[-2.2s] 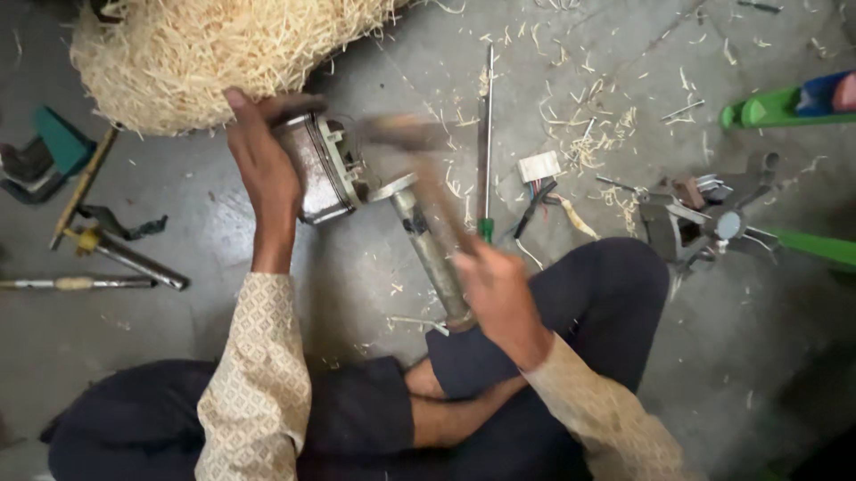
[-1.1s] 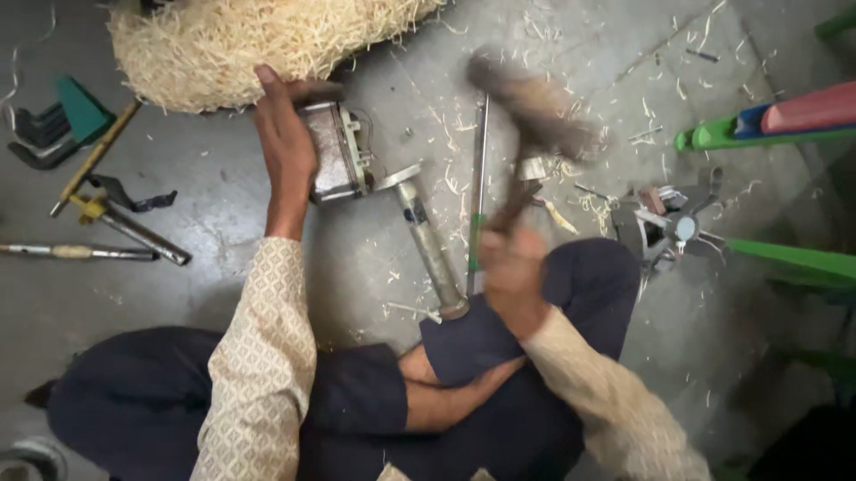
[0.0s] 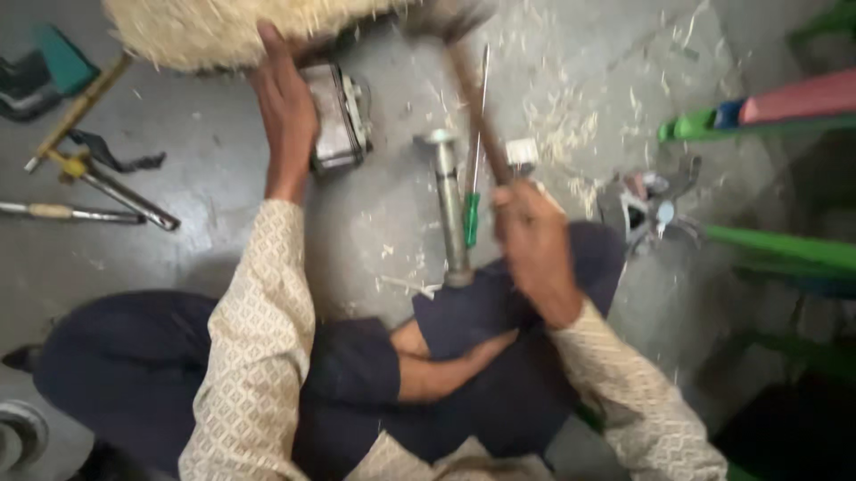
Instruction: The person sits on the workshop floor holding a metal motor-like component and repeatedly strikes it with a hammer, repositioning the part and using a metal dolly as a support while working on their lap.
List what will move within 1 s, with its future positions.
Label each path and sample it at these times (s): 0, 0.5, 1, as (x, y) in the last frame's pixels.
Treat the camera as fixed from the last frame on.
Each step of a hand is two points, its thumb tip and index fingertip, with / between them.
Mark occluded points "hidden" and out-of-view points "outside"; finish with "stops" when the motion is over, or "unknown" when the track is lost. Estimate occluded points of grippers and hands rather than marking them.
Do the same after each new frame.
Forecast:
wooden-handled hammer: (475, 107) (629, 105) (569, 84)
right hand: (503, 202)/(503, 226) (585, 220)/(566, 231) (566, 191)/(549, 208)

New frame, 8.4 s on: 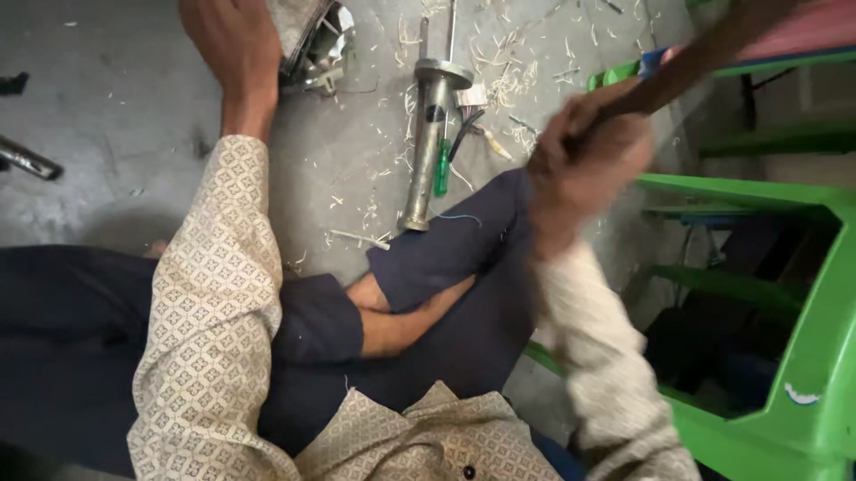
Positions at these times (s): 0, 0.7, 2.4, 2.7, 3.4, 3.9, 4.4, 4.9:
metal motor stator: (308, 40) (302, 37) hidden hidden (279, 21) (271, 13) (261, 39) (239, 49)
wooden-handled hammer: (695, 64) (487, 54) (668, 171) (476, 82) (467, 159) (356, 166) (368, 188) (368, 188)
right hand: (579, 138)/(557, 129) (486, 152)/(476, 169) (534, 166)/(492, 181) (493, 188)/(485, 216) (456, 217)/(445, 234) (355, 218)/(364, 207) (394, 189)/(436, 153) (392, 166)/(422, 139)

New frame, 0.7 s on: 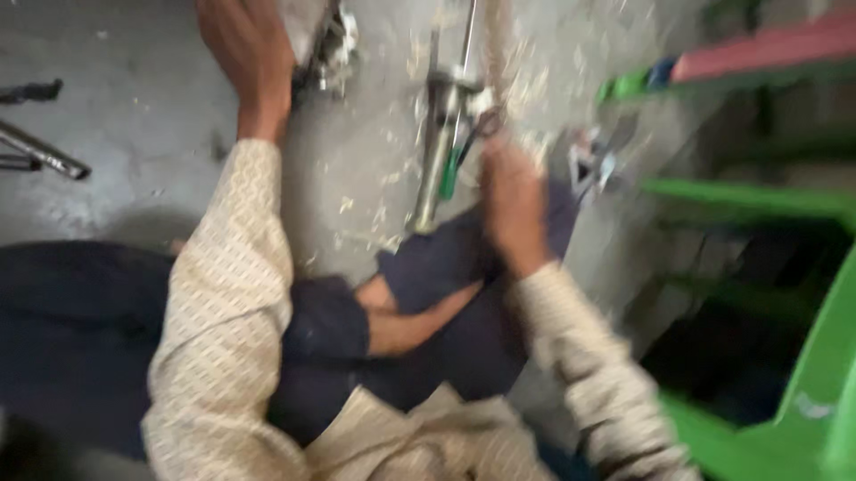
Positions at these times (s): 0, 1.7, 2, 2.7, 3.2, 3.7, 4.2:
metal motor stator: (318, 45) hidden hidden (296, 29) (289, 22) (279, 48) (258, 56)
wooden-handled hammer: (496, 60) (673, 174) (485, 87) (476, 164) (368, 169) (378, 191) (378, 191)
right hand: (496, 157)/(486, 174) (543, 170)/(500, 185) (502, 193)/(494, 220) (466, 221)/(454, 238) (366, 221)/(375, 210) (404, 193)/(446, 158) (404, 170)/(433, 144)

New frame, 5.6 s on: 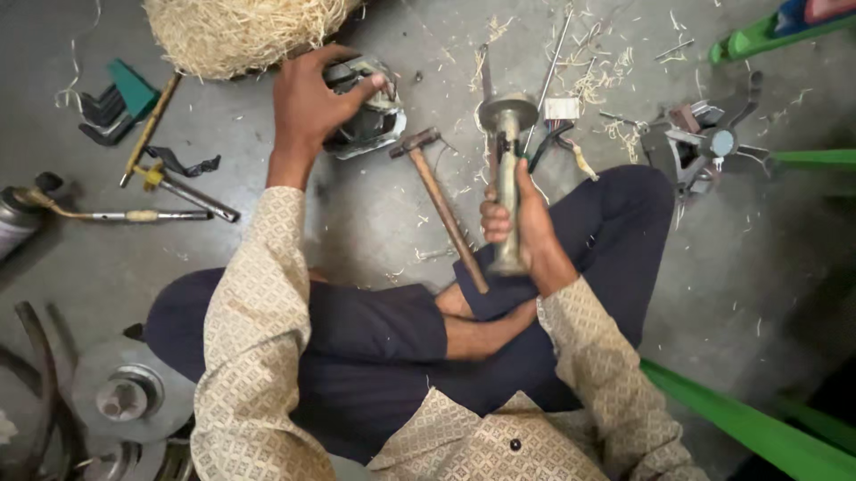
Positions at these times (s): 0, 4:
metal motor stator: (360, 107) (417, 96)
flanged metal rod dolly: (507, 180) (528, 171)
left hand: (380, 80)/(352, 54) (410, 51)/(386, 59)
right hand: (527, 157)/(492, 195) (537, 166)/(518, 202)

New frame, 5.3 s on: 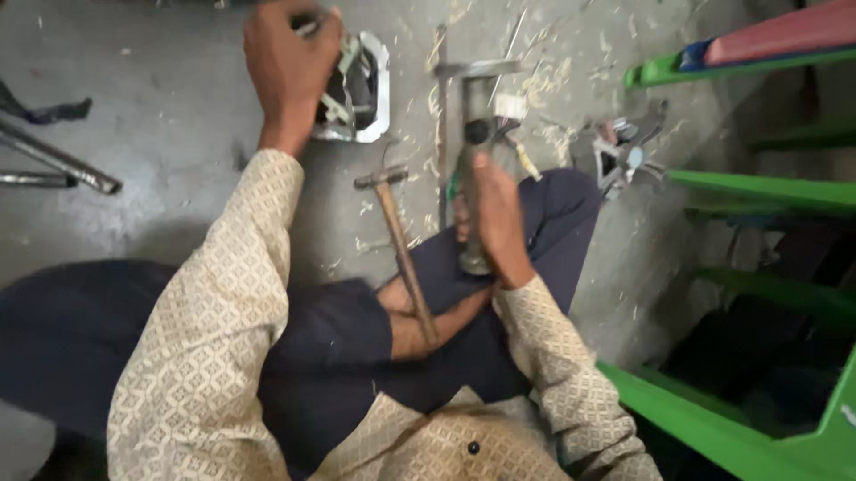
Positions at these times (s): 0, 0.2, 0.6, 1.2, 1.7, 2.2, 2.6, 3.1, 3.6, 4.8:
metal motor stator: (348, 86) (351, 84) (343, 81) (339, 80) (339, 81) (343, 86) (353, 83) (362, 87) (376, 83) (340, 89)
flanged metal rod dolly: (476, 160) (446, 180) (433, 189) (430, 193) (427, 200) (658, 129) (446, 131) (425, 145) (494, 138) (453, 213)
left hand: (339, 13)/(319, 14) (335, 14)/(320, 18) (320, 2)/(314, 14) outside/(316, 3) (283, 28)/(297, 43) (267, 48)/(286, 36) (262, 37)/(278, 9) (272, 53)/(309, 14) (287, 39)/(319, 10) (291, 3)/(292, 67)
right hand: (476, 161)/(459, 189) (455, 181)/(451, 206) (439, 189)/(439, 215) (427, 193)/(427, 219) (434, 195)/(424, 224) (617, 176)/(551, 147) (469, 138)/(456, 167) (451, 149)/(444, 156) (535, 140)/(520, 134) (464, 204)/(449, 236)

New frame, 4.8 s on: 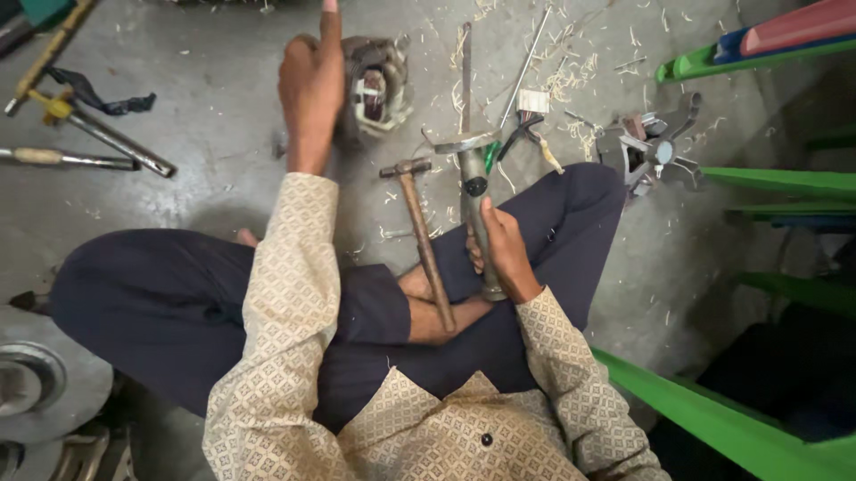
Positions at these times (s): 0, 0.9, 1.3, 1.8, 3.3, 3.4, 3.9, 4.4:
metal motor stator: (370, 88) (383, 62) (373, 74) (381, 69) (304, 65) (287, 83) (282, 52) (289, 64)
flanged metal rod dolly: (476, 208) (461, 205) (455, 208) (454, 204) (448, 198) (450, 196) (455, 196) (426, 117)
left hand: (327, 10)/(327, 69) (373, 18)/(351, 33) (358, 7)/(334, 50) (402, 132)/(343, 9) (308, 102)/(200, 13) (296, 125)/(206, 14) (312, 36)/outside (282, 0)/outside
right hand: (487, 199)/(472, 231) (471, 202)/(458, 230) (462, 206)/(452, 234) (460, 202)/(449, 230) (440, 202)/(439, 224) (442, 203)/(442, 223) (454, 197)/(451, 224) (434, 128)/(434, 158)

